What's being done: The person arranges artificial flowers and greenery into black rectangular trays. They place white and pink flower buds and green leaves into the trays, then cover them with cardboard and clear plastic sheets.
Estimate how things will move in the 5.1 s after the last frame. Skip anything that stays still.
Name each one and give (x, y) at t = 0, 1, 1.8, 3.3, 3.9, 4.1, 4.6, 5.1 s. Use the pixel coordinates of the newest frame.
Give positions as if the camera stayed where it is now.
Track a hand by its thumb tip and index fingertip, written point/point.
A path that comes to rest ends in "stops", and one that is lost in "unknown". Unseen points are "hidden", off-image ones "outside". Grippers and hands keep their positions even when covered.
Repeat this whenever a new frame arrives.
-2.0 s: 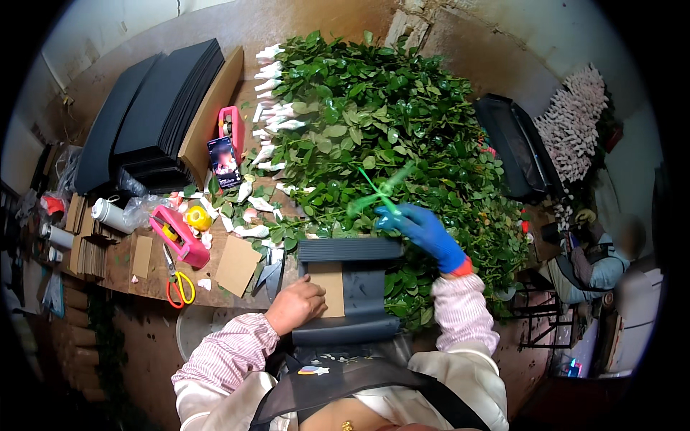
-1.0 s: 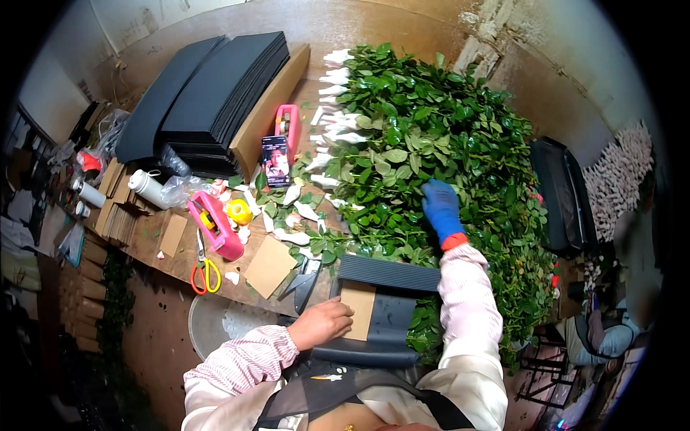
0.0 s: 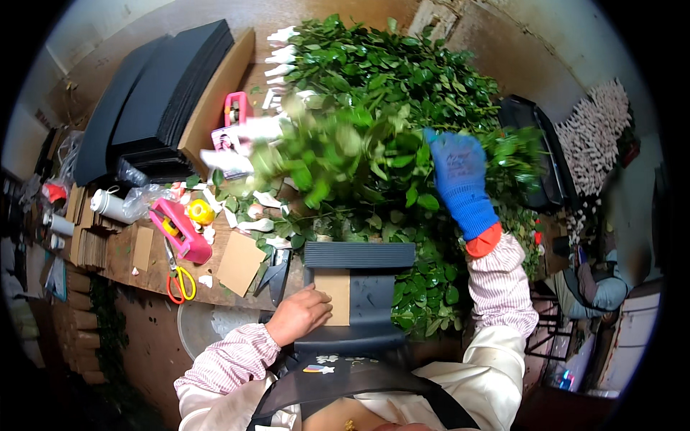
long-stemmed pink rose: hidden (380, 159) (401, 297) (415, 313) (415, 313) (415, 313) hidden hidden
long-stemmed pink rose: hidden hidden hidden (423, 199) (390, 186) (407, 183) (406, 297) (398, 305)
left hand: (329, 315)/(330, 308) (325, 312)/(328, 305) (321, 321)/(321, 273) (321, 325)/(328, 313) (325, 324)/(330, 313) (326, 320)/(330, 308) (328, 325)/(327, 275) (324, 316)/(334, 304)
right hand: (443, 156)/(433, 129) (425, 174)/(430, 156) (476, 296)/(472, 280) (462, 218)/(464, 203) (441, 199)/(434, 182) (429, 186)/(417, 167) (459, 300)/(453, 290) (428, 213)/(428, 203)

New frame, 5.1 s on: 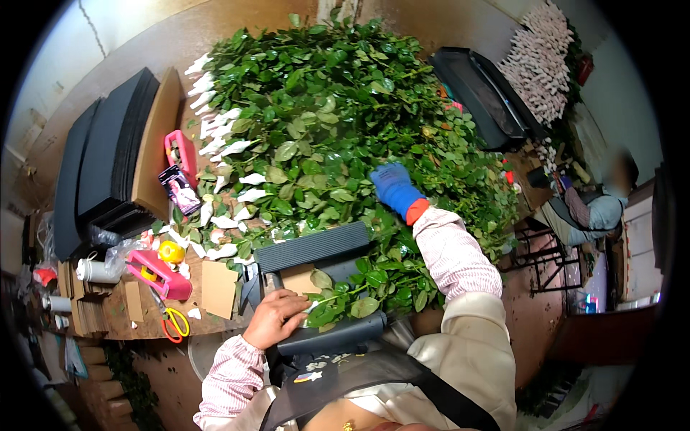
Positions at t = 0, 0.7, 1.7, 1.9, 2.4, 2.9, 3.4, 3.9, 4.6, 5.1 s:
long-stemmed pink rose: (334, 194) (376, 268) (368, 283) (368, 283) hidden hidden hidden hidden hidden hidden
long-stemmed pink rose: hidden hidden (381, 259) (370, 298) (368, 301) (368, 301) hidden hidden hidden hidden
long-stemmed pink rose: hidden hidden hidden hidden (326, 196) (331, 161) (380, 241) (371, 256) (366, 253) (366, 253)
white foam bud sleeves: hidden hidden hidden hidden hidden (244, 196) (295, 259) (307, 267) (270, 292) (255, 303)
left hand: (304, 317)/(310, 303) (306, 315)/(282, 273) (302, 302)/(289, 274) (306, 301)/(294, 272) (305, 293)/(300, 280) (306, 288)/(304, 278) (309, 284)/(302, 275) (309, 282)/(300, 272) (277, 286)/(272, 289) (265, 295)/(261, 301)
right hand: (378, 187)/(376, 178) (445, 245)/(431, 236) (429, 252)/(414, 238) (416, 263)/(402, 253) (353, 181)/(345, 173) (412, 152)/(397, 137) (469, 237)/(461, 221) (332, 270)/(336, 257) (325, 275)/(333, 266) (327, 287)/(335, 265)

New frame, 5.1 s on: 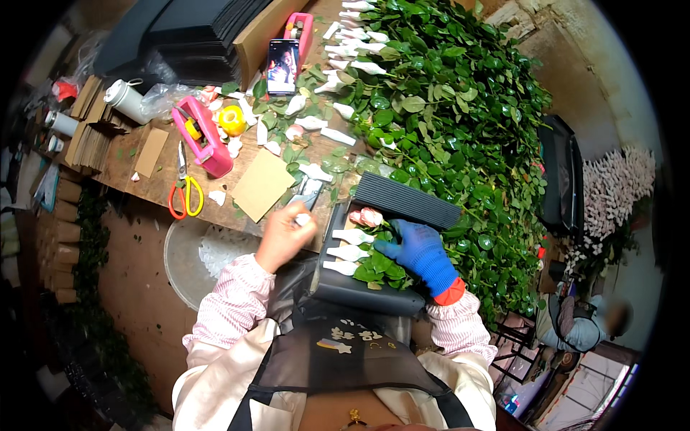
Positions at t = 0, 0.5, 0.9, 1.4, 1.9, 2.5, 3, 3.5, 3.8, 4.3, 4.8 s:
white foam bud sleeves: (303, 220) (302, 230) (320, 237) (331, 257) (229, 255) hidden hidden hidden hidden hidden hidden
left hand: (319, 218)/(310, 221) (319, 235)/(310, 237) (322, 231)/(320, 241) (343, 267)/(331, 260) (229, 263)/(220, 250) (346, 275)/(343, 217) (348, 269)/(343, 210) (355, 257)/(352, 230) (356, 249)/(353, 235) (359, 247)/(348, 213) (358, 234)/(342, 212)
right hand: (378, 244)/(393, 229) (374, 259)/(394, 223) (373, 260)/(395, 219) (368, 273)/(391, 221) (373, 272)/(375, 256) (366, 262)/(374, 253) (364, 264)/(366, 255) (366, 254)/(371, 242) (384, 248)/(394, 229) (368, 241)/(377, 236) (379, 242)/(375, 215)

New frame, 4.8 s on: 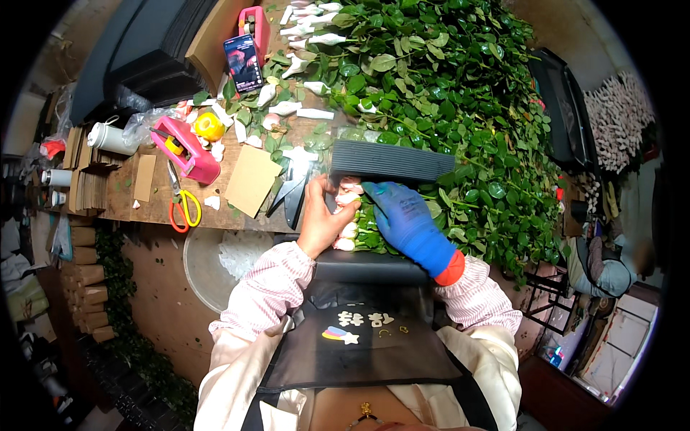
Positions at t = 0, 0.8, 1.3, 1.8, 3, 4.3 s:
black corrugated wrapping sheet: (379, 213) (373, 241) (378, 212) (381, 221) (382, 224) (389, 221)
brown cardboard piece: (252, 180) (252, 180) (252, 180) (252, 180) (333, 222) (355, 213)
long-stemmed pink rose: (420, 197) (414, 183) hidden hidden hidden hidden
left hand: (355, 207)/(334, 189) (353, 194)/(347, 172) (328, 190)/(329, 181) (377, 231)/(386, 192) (378, 225)/(387, 194) (349, 236)/(356, 222)
right hand: (377, 211)/(367, 184) (413, 308)/(413, 291) (388, 232)/(397, 205) (383, 232)/(391, 218) (352, 222)/(345, 205) (473, 146)/(470, 136)

